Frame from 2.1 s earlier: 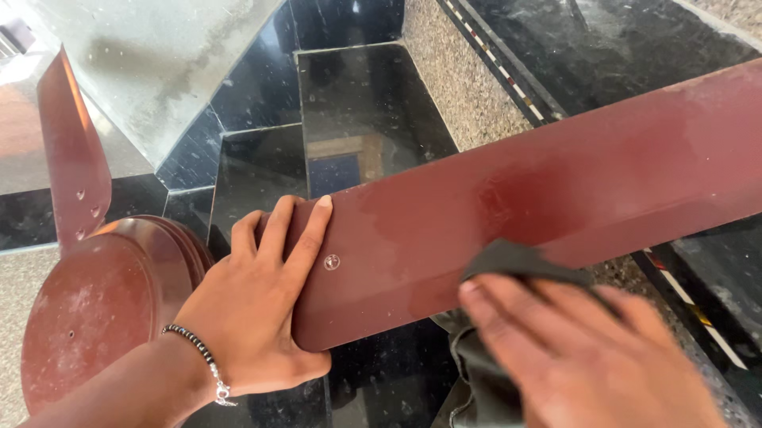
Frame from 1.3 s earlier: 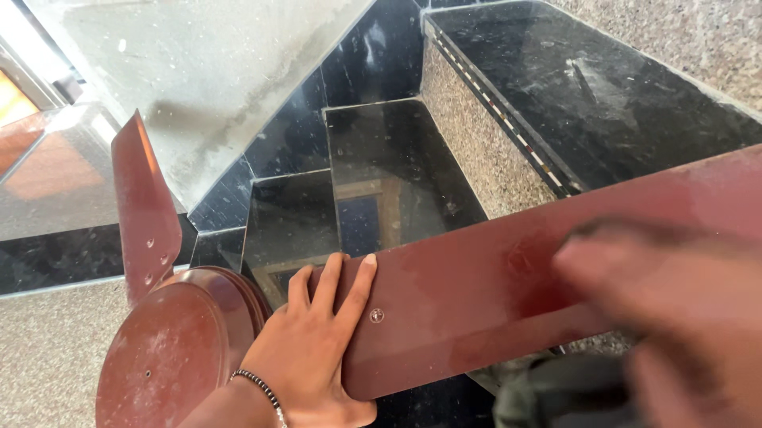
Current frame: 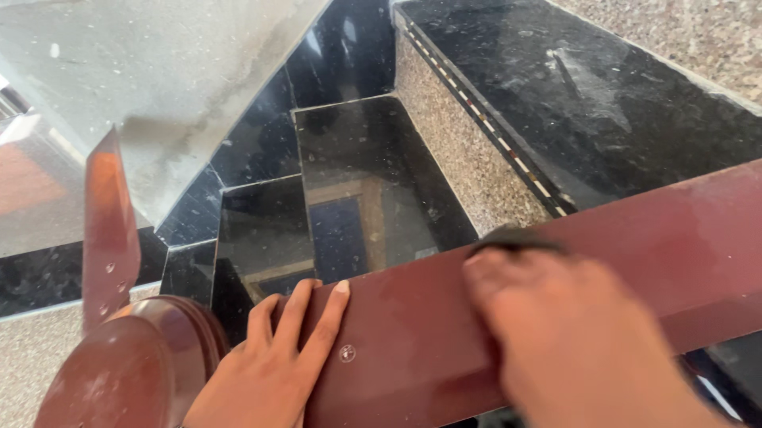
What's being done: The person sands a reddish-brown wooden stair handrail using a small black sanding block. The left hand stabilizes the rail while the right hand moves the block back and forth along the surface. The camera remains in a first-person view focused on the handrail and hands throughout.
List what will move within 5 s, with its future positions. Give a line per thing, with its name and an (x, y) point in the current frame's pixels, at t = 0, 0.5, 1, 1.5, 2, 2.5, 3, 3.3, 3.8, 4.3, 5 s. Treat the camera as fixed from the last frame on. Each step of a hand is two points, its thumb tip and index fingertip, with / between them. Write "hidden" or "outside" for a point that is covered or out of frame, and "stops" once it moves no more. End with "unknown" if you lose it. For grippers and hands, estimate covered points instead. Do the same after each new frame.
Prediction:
dark grey-green cloth: (514, 241) (511, 249) (575, 208) (692, 250) (543, 220) (534, 225) (501, 251) (508, 252) (537, 244) (518, 234) (521, 222)
left hand: (307, 387)/(338, 283) (316, 356)/(342, 289) (325, 367)/(341, 283) (312, 359)/(343, 295) (323, 379)/(340, 284) (319, 381)/(339, 282) (319, 377)/(340, 282) (319, 378)/(338, 282) (322, 377)/(339, 282) (317, 362)/(340, 289) (318, 377)/(338, 282)
right hand: (535, 320)/(497, 271) (525, 328)/(481, 279) (578, 281)/(536, 231) (707, 266)/(630, 197) (555, 295)/(507, 250) (550, 304)/(497, 256) (534, 353)/(476, 291) (533, 352)/(480, 293) (555, 330)/(510, 278) (522, 304)/(491, 264) (526, 295)/(484, 248)

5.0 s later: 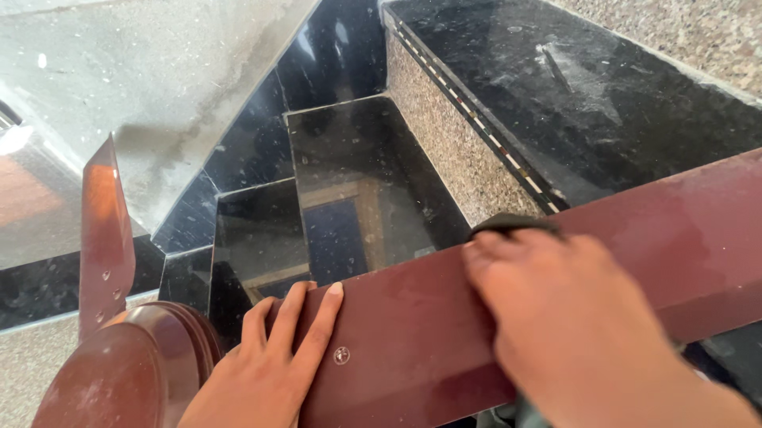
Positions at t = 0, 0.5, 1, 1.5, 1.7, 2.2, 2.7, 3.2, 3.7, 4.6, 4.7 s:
dark grey-green cloth: (512, 224) (484, 244) (503, 243) (591, 214) (582, 223) (558, 218) (498, 247) (502, 243) (509, 243) (501, 265) (528, 248)
left hand: (310, 383)/(329, 286) (313, 384)/(329, 288) (318, 385)/(330, 287) (306, 357)/(333, 299) (301, 363)/(330, 303) (297, 390)/(324, 290) (287, 384)/(320, 286) (298, 389)/(318, 290) (297, 380)/(317, 289) (306, 376)/(324, 298) (306, 376)/(325, 298)
right hand: (517, 298)/(475, 250) (499, 323)/(452, 281) (516, 325)/(476, 269) (620, 296)/(556, 230) (597, 302)/(544, 245) (583, 294)/(526, 251) (515, 337)/(469, 288) (530, 324)/(486, 287) (521, 330)/(493, 292) (519, 339)/(483, 305) (539, 331)/(507, 291)

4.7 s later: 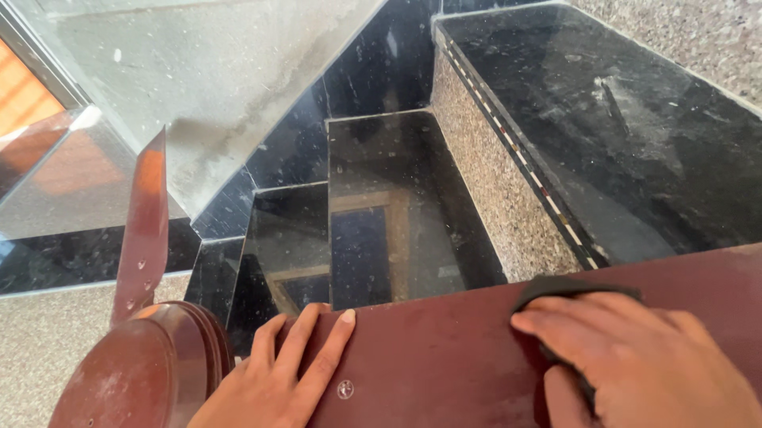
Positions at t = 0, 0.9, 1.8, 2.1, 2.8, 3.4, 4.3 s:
dark grey-green cloth: (566, 287) (560, 288) (527, 295) (538, 290) (600, 275) (709, 293) (655, 298)
left hand: (321, 389)/(348, 313) (324, 390)/(346, 309) (320, 391)/(341, 306) (322, 393)/(340, 305) (325, 401)/(343, 307) (312, 397)/(346, 303) (297, 390)/(341, 297)
right hand: (569, 378)/(538, 330) (574, 380)/(533, 331) (542, 391)/(495, 331) (553, 382)/(514, 329) (606, 364)/(565, 301) (706, 303)/(678, 221) (655, 311)/(624, 262)

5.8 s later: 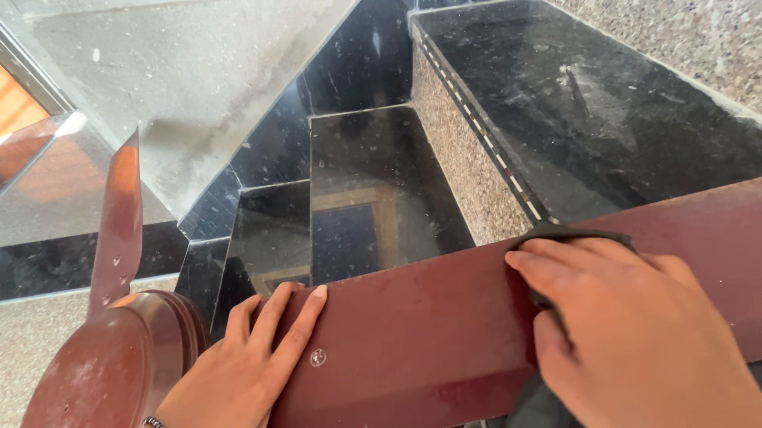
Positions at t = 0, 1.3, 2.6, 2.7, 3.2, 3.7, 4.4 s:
dark grey-green cloth: (560, 234) (489, 271) (425, 282) (436, 276) (479, 250) (481, 257) (467, 263)
left hand: (282, 381)/(317, 285) (286, 382)/(315, 286) (315, 355)/(333, 298) (313, 355)/(332, 299) (322, 357)/(332, 290) (324, 365)/(334, 297) (327, 379)/(336, 293)
right hand: (557, 318)/(529, 260) (516, 365)/(470, 317) (402, 356)/(401, 313) (426, 345)/(417, 294) (466, 325)/(447, 257) (461, 339)/(448, 281) (481, 352)/(449, 296)

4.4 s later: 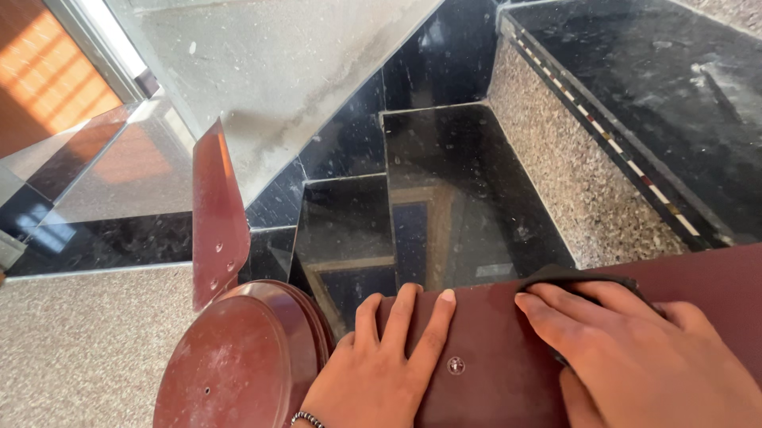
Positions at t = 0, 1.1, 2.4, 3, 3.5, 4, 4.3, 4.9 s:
dark grey-green cloth: (571, 276) (526, 278) (539, 291) (552, 285) (585, 274) (544, 279) (556, 269) (513, 302)
left hand: (424, 382)/(441, 293) (408, 366)/(431, 287) (424, 352)/(432, 303) (402, 352)/(421, 304) (399, 346)/(429, 300) (406, 360)/(433, 299) stops
right hand: (589, 375)/(545, 310) (513, 367)/(494, 308) (519, 366)/(499, 319) (532, 386)/(524, 317) (552, 370)/(547, 307) (537, 377)/(512, 311) (540, 362)/(524, 297) (510, 392)/(488, 339)

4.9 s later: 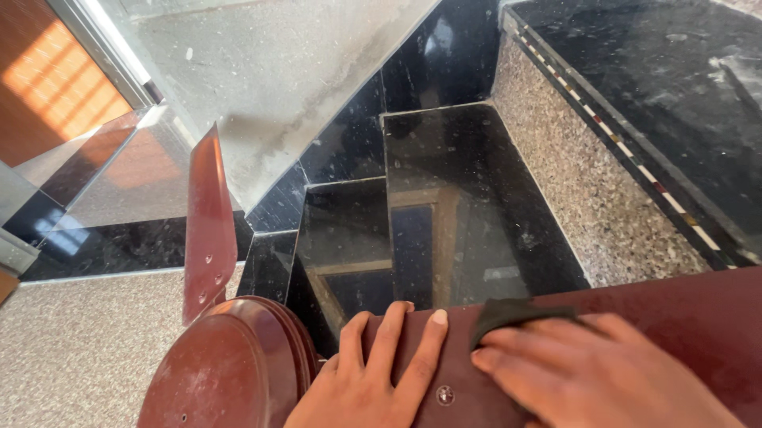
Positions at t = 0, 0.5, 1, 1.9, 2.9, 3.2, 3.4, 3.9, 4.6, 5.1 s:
dark grey-green cloth: (514, 313) (558, 285) (603, 286) (608, 277) (530, 308) (550, 308) (552, 315) (508, 279) (509, 278) (516, 279)
left hand: (407, 371)/(434, 312) (406, 379)/(428, 305) (400, 364)/(430, 316) (397, 369)/(423, 315) (408, 374)/(430, 310) (408, 373)/(432, 310) (410, 376)/(430, 312) (417, 368)/(440, 310) (421, 378)/(435, 308) (423, 379)/(436, 306)
right hand: (514, 406)/(490, 351) (537, 382)/(531, 325) (564, 375)/(567, 321) (564, 372)/(565, 310) (533, 417)/(510, 354) (538, 412)/(522, 351) (562, 389)/(535, 354) (515, 362)/(478, 299) (516, 368)/(483, 316) (519, 366)/(493, 321)

